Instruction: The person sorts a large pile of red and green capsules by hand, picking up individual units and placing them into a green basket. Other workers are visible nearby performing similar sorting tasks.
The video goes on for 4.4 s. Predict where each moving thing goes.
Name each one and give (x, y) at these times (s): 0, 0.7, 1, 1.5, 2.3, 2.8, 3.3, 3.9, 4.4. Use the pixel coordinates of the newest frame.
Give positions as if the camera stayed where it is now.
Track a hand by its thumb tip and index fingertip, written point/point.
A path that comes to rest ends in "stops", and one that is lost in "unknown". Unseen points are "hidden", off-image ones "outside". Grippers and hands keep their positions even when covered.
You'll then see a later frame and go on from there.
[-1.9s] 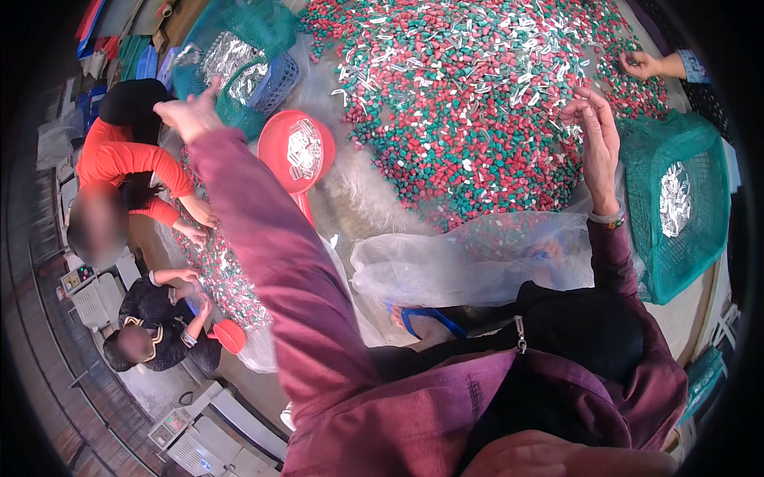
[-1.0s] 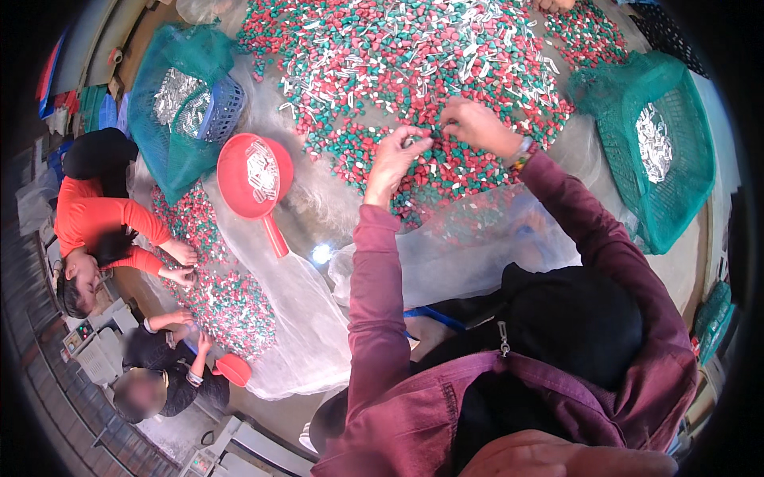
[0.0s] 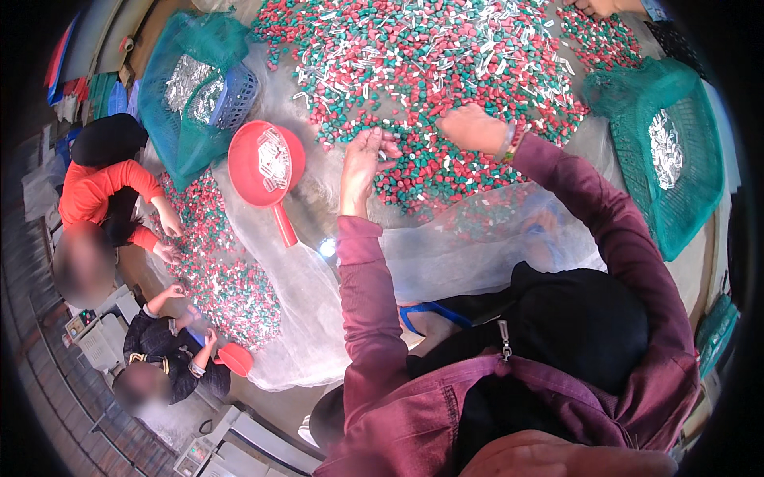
bunch of silver metal pieces: (382, 153) (375, 130) (372, 119) (376, 141) hidden hidden (376, 136) hidden hidden
left hand: (380, 130)/(392, 136) (433, 136)/(419, 135) (367, 103)/(370, 123) (372, 120)/(382, 119) (449, 93)/(438, 91) (416, 134)/(408, 125) (374, 124)/(383, 127) (419, 120)/(408, 119) (423, 129)/(413, 126)
right hand: (453, 132)/(456, 131) (530, 69)/(538, 99) (449, 128)/(447, 127) (437, 127)/(433, 125) (522, 100)/(520, 102) (461, 84)/(461, 74) (463, 100)/(471, 98) (473, 118)/(474, 113) (499, 106)/(495, 109)

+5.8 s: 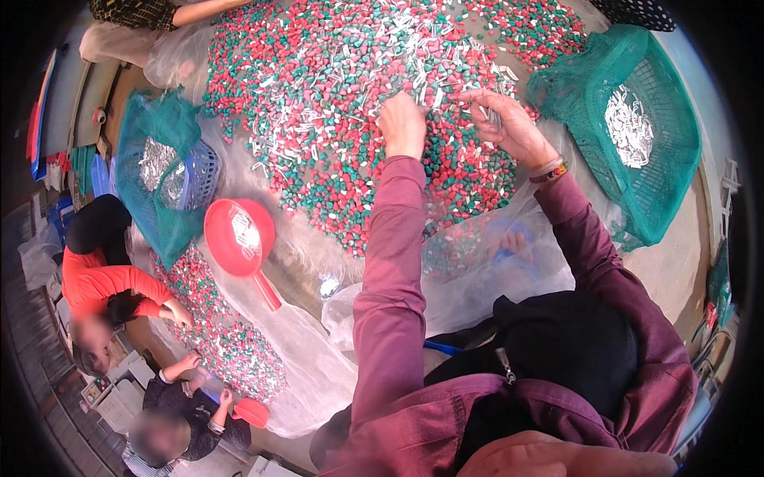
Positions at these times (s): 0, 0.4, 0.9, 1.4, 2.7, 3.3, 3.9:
bunch of silver metal pieces: hidden (392, 152) (357, 188) hidden (247, 165) hidden hidden
left hand: (422, 109)/(409, 110) (407, 152)/(399, 157) (345, 173)/(362, 167) (393, 139)/(375, 144) (226, 166)/(222, 156) (344, 108)/(342, 103) (425, 132)/(421, 111)
right hand: (479, 98)/(462, 99) (432, 110)/(430, 91) (466, 105)/(470, 122) (440, 124)/(441, 121) (417, 140)/(395, 125) (532, 70)/(531, 37) (452, 124)/(448, 112)

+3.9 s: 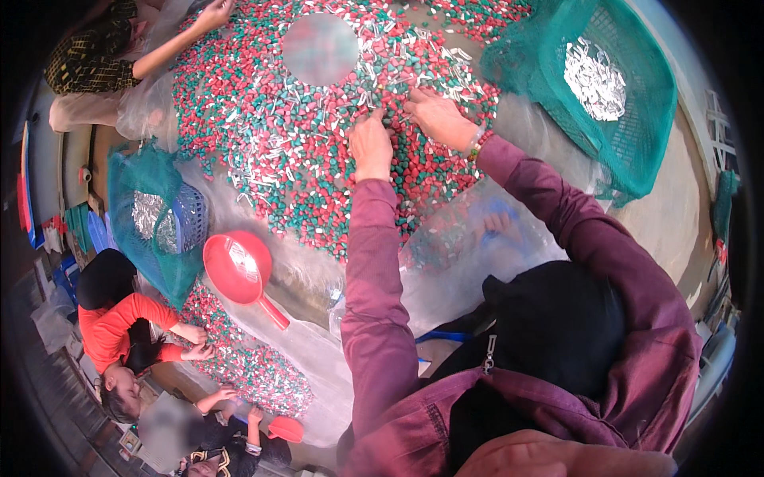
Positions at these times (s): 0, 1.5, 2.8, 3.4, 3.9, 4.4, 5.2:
left hand: (391, 132)/(382, 112) (331, 181)/(335, 189) (342, 180)/(338, 183) (352, 137)/(359, 138) (393, 127)/(394, 126) (404, 149)/(393, 142) (392, 138)/(383, 138)
right hand: (415, 118)/(408, 107) (428, 121)/(427, 113) (414, 135)/(414, 128) (461, 82)/(460, 90) (473, 97)/(476, 84) (416, 132)/(417, 120) (420, 99)/(429, 107)

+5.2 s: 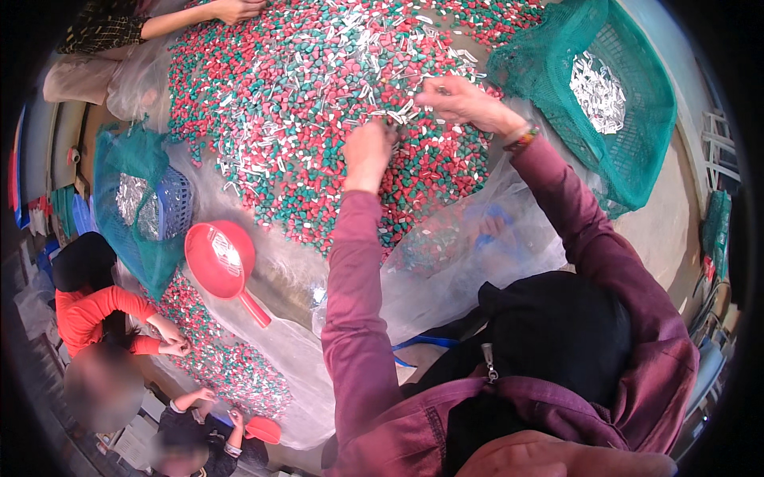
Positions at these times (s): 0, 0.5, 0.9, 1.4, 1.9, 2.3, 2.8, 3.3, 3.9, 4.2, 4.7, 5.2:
bunch of silver metal pieces: hidden hidden hidden hidden hidden (375, 161) (385, 141) (376, 168) hidden hidden hidden hidden
small bunch of silver metal strips: hidden hidden (470, 93) (469, 99) (450, 97) (436, 95) (417, 94) hidden hidden hidden hidden hidden
left hand: (390, 134)/(381, 134) (378, 143)/(378, 145) (386, 149)/(378, 149) (396, 105)/(391, 108) (386, 125)/(389, 135) (349, 145)/(366, 150) (351, 139)/(379, 130) (343, 153)/(350, 146) (138, 207)/(139, 196) (376, 127)/(372, 105) (368, 145)/(368, 128) (353, 146)/(351, 138)
right hand: (425, 94)/(433, 103) (411, 117)/(411, 116) (469, 74)/(469, 95) (450, 79)/(433, 77) (411, 86)/(417, 83) (400, 94)/(408, 89) (406, 68)/(392, 73) (383, 160)/(369, 148) (461, 92)/(456, 73) (448, 120)/(443, 111) (432, 123)/(430, 107) (434, 115)/(427, 104)

